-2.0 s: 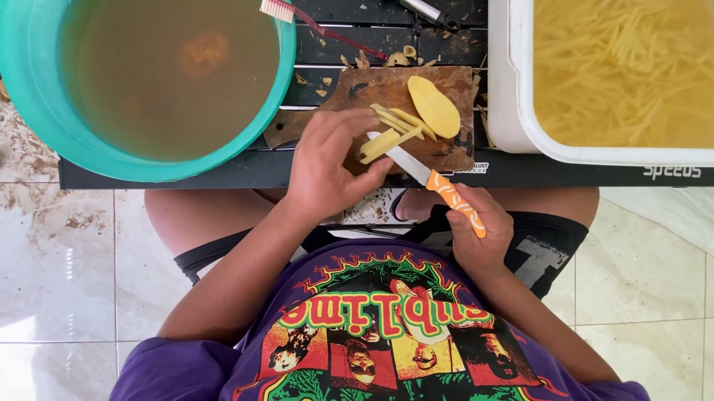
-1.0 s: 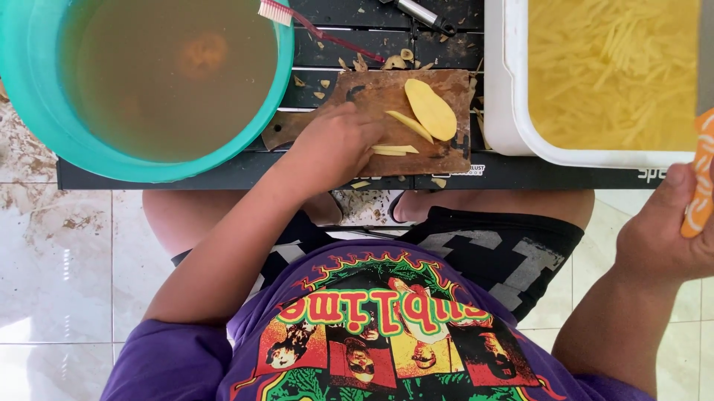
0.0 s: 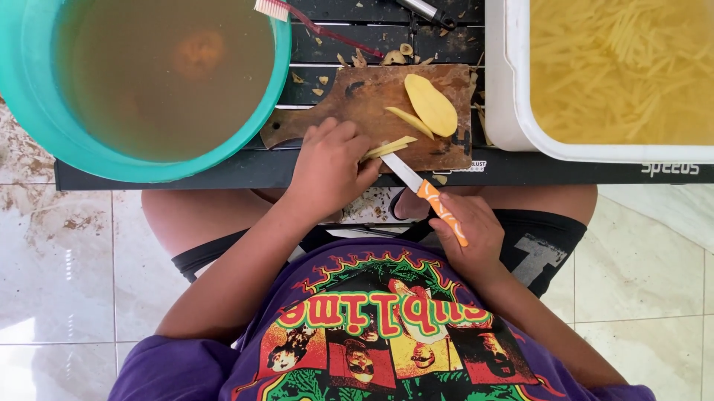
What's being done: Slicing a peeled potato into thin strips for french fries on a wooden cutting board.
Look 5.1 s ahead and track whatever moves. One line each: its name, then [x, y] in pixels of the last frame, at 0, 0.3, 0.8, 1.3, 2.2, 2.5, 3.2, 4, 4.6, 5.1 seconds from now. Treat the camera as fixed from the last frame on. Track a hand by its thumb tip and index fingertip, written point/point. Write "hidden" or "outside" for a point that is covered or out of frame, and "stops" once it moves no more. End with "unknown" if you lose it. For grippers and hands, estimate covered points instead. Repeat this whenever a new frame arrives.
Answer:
knife with orange patterned handle: [424, 189] [465, 183] [666, 100] outside [525, 171] [454, 167] [393, 139] [418, 188] [438, 183] [434, 191]
small bunch of potato strips: [389, 147] [415, 129] hidden hidden hidden hidden hidden hidden hidden hidden
pair of potato strips: [411, 121] [411, 121] [421, 130] [564, 70] hidden hidden hidden hidden hidden hidden
left hand: [377, 160]/[369, 152] [373, 131]/[379, 119] [403, 124]/[401, 123] [540, 82]/outside [362, 128]/[366, 131] [377, 154]/[370, 141] stops
right hand: [432, 220]/[441, 196] [474, 220]/[489, 191] [653, 139]/[660, 123] outside [528, 206]/[548, 181] [457, 195]/[461, 174] [389, 148]/[388, 134] [420, 207]/[419, 193] [451, 196]/[451, 177] [440, 206]/[441, 188]

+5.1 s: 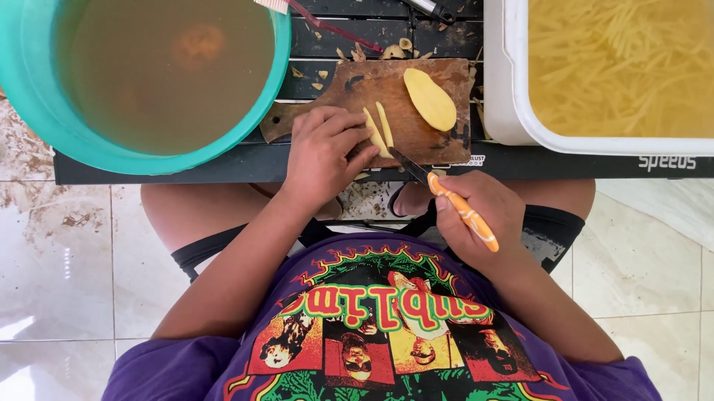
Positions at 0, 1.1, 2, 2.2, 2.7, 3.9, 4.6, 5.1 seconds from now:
knife with orange patterned handle: [434, 183] [437, 182] [397, 147] [399, 151] [401, 161] [452, 183] [447, 163] [435, 174]
potato slice cut into strips: [378, 131] [380, 130] [380, 131] [380, 131] [382, 133] [383, 132] [388, 133] [394, 131]
left hand: [375, 146]/[371, 136] [374, 146]/[370, 135] [375, 143]/[368, 137] [374, 143]/[367, 138] [374, 144]/[368, 138] [374, 147]/[369, 132] [384, 151]/[385, 124] [386, 150]/[395, 125]
right hand: [440, 197]/[441, 181] [440, 195]/[442, 180] [392, 162]/[392, 142] [394, 166]/[394, 145] [402, 175]/[398, 160] [457, 200]/[458, 182] [451, 198]/[451, 167] [443, 208]/[448, 179]

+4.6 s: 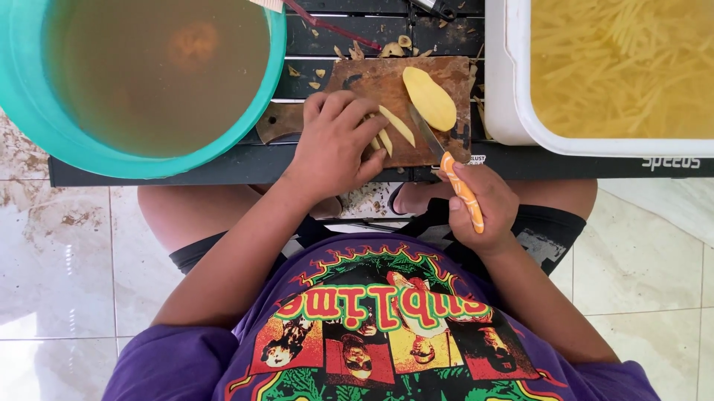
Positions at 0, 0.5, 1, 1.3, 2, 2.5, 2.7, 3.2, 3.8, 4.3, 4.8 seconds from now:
knife with orange patterned handle: [447, 164] [435, 175] [422, 156] [420, 157] [417, 158] [418, 159] [418, 159] [414, 162] [417, 164] [429, 159] [411, 172]
left hand: [383, 151]/[385, 123] [385, 150]/[395, 124] [385, 150]/[394, 125] [384, 151]/[394, 117] [382, 151]/[405, 110] [384, 151]/[404, 112] [385, 149]/[401, 118] [385, 148]/[395, 122] [383, 149]/[397, 119] [385, 151]/[381, 117] [378, 145]/[377, 134]
right hand: [451, 200]/[451, 168] [443, 208]/[448, 180] [427, 193]/[428, 156] [426, 194]/[425, 158] [424, 196]/[422, 158] [422, 196]/[421, 158] [420, 197]/[423, 160] [425, 200]/[416, 166] [431, 199]/[421, 168] [430, 197]/[434, 157] [422, 205]/[422, 168]

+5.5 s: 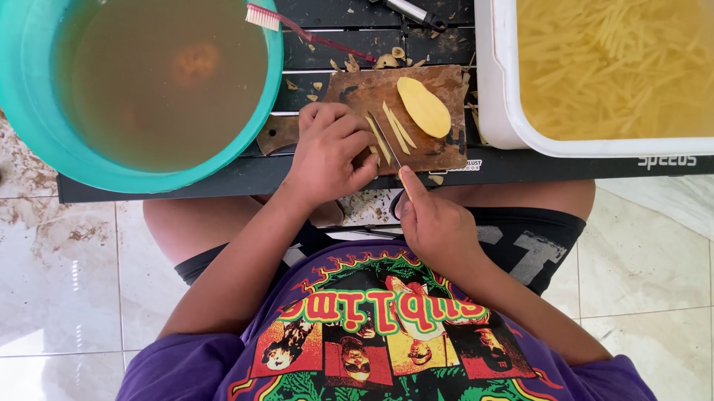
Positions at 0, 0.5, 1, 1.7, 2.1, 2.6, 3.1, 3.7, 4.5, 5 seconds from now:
knife with orange patterned handle: [402, 169] [401, 169] [400, 168] [398, 168] [401, 173] [413, 167] [408, 173] [396, 181] [382, 166] [392, 184]
left hand: [377, 153]/[374, 147] [378, 153]/[375, 144] [366, 150]/[382, 125] [366, 144]/[380, 127] [362, 142]/[375, 118] [362, 144]/[361, 135] [356, 143]/[358, 140] [364, 145]/[366, 145] [370, 144]/[364, 144] [366, 147]/[359, 145]
right hand: [411, 205]/[404, 168] [409, 206]/[401, 169] [410, 206]/[401, 167] [409, 208]/[400, 169] [409, 207]/[408, 167] [417, 202]/[418, 161] [416, 209]/[414, 168] [404, 217]/[401, 177] [393, 202]/[387, 160] [409, 224]/[395, 186]

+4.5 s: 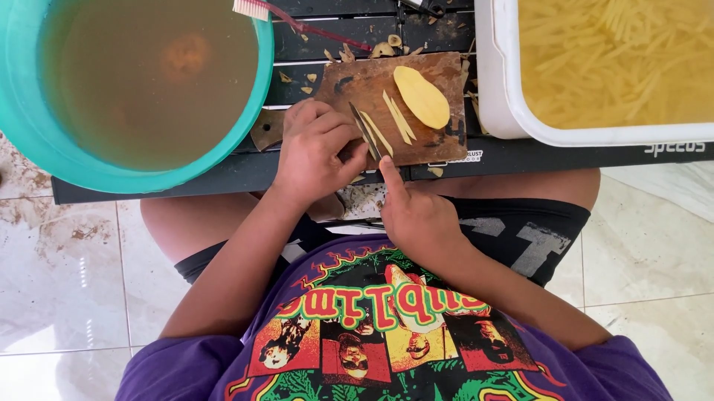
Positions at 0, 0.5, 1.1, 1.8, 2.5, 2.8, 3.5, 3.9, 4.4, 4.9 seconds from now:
knife with orange patterned handle: [380, 160] [391, 178] [387, 169] [452, 156] [453, 159] [448, 155] [639, 65] [671, 24] [624, 142] [510, 161]
peeled potato half: [422, 97] [422, 97] [422, 97] [422, 97] [422, 97] [422, 97] [422, 97] [422, 97] [430, 102] [395, 122]
potato slice cut into strips: [380, 130] [381, 134] [383, 135] [386, 132] [392, 133] [394, 132] [573, 7] [557, 22] hidden hidden
left hand: [367, 138]/[361, 139] [364, 141]/[356, 139] [363, 147]/[370, 131] [371, 157]/[367, 152] [370, 162]/[378, 140] [368, 161]/[378, 140] [363, 157]/[363, 129] [364, 154]/[364, 128] [417, 115]/[446, 79] [401, 111]/[404, 110]
right hand: [392, 196]/[386, 154] [408, 219]/[394, 180] [403, 205]/[392, 168] [469, 178]/[461, 150] [481, 167]/[459, 148] [455, 168]/[453, 142] [648, 84]/[655, 63] [683, 51]/[686, 18] [623, 160]/[653, 140] [511, 192]/[531, 160]

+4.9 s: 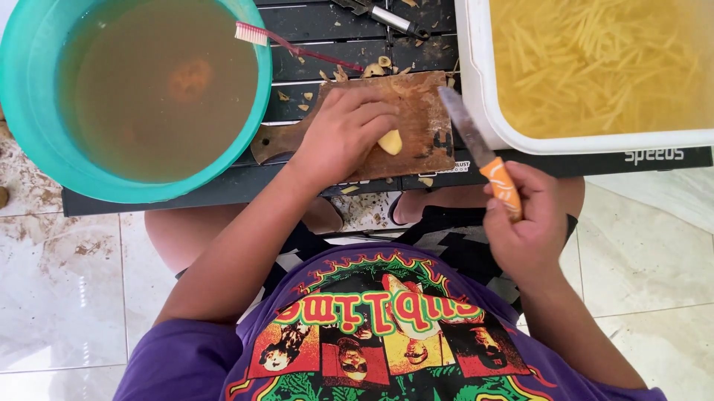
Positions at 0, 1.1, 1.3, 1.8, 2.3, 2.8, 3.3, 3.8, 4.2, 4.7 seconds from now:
knife with orange patterned handle: [492, 168] [418, 164] [427, 163] [413, 165] [430, 158] [407, 171] [406, 163] [407, 139] [430, 112] [403, 113]
peeled potato half: [384, 134] [373, 129] [366, 130] [369, 126] [372, 137] [374, 130] stops
left hand: [390, 124]/[393, 123] [366, 161]/[376, 122] [349, 158]/[363, 123] [358, 146]/[362, 116] [356, 141]/[371, 123] [376, 151]/[371, 122] [380, 159]/[374, 125] [384, 161]/[374, 126] stops
right hand: [494, 198]/[511, 167] [416, 197]/[423, 163] [425, 194]/[433, 159] [414, 198]/[421, 163] [427, 190]/[437, 156] [409, 205]/[412, 170] [411, 196]/[413, 160] [418, 172]/[410, 139] [407, 172]/[423, 128] [406, 117]/[409, 107]

